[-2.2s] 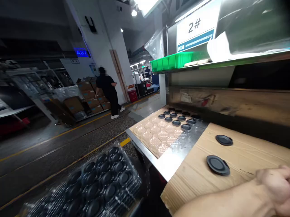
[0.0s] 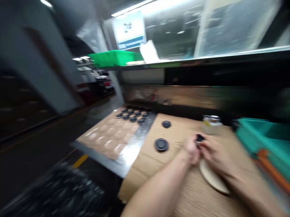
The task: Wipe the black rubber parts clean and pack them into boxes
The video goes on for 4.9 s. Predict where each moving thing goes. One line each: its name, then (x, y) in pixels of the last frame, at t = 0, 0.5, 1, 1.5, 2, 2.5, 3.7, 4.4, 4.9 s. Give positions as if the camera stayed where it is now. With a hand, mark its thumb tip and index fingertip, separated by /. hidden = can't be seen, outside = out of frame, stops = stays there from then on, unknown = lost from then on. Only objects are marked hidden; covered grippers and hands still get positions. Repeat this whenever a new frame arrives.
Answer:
black round rubber cap: (199, 140) (198, 139) (197, 139) (199, 141) (199, 139) (200, 142) (203, 146) (203, 147) (191, 135)
small white wrapped tool: (198, 143) (199, 141) (201, 139) (203, 137) (208, 134) (204, 137) hidden hidden (219, 137)

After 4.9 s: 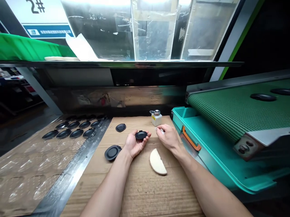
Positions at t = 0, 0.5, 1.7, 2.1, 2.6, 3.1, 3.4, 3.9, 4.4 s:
black round rubber cap: (141, 135) (147, 138) (148, 134) (148, 133) (145, 133) (148, 135) (142, 134) (139, 132) (143, 136)
cream half-round sponge: (157, 163) (157, 163) (157, 163) (157, 163) (157, 163) (157, 163) (157, 163) (154, 144) (154, 140)
small white wrapped tool: (159, 130) (146, 131) (151, 132) (153, 129) (150, 130) (160, 134) (166, 136) (176, 140) (176, 140)
left hand: (138, 131)/(147, 132) (145, 130)/(152, 131) (146, 129)/(152, 129) (144, 129)/(150, 128) (141, 129)/(148, 128) (145, 131)/(150, 131) (137, 131)/(145, 130) (135, 132)/(142, 130) (147, 137)/(144, 133)
right hand: (157, 129)/(155, 130) (147, 133)/(146, 134) (153, 132)/(152, 134) (154, 131)/(152, 133) (149, 135)/(148, 135) (152, 130)/(151, 133) (160, 129)/(162, 134) (155, 150)/(153, 144) (152, 143)/(153, 137)

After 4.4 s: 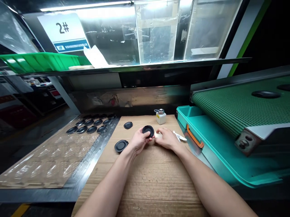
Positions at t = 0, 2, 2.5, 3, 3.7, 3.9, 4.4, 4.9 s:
black round rubber cap: (148, 131) hidden hidden outside outside outside outside outside
stack of black rubber caps: (121, 146) hidden hidden outside outside outside outside outside
right hand: (157, 138)/(157, 134) outside outside outside outside outside outside outside

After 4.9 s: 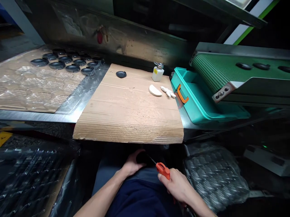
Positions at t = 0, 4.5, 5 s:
right hand: (161, 173)/(170, 185) (131, 161)/(129, 163) (134, 160)/(131, 159)

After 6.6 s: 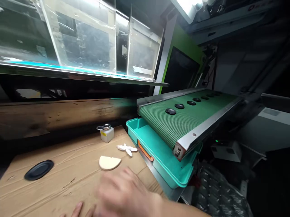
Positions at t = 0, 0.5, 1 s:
black round rubber cap: (170, 112) (172, 111) (158, 152)
right hand: (109, 208)/(108, 197) (165, 111)/(163, 110) (168, 141)/(151, 144)

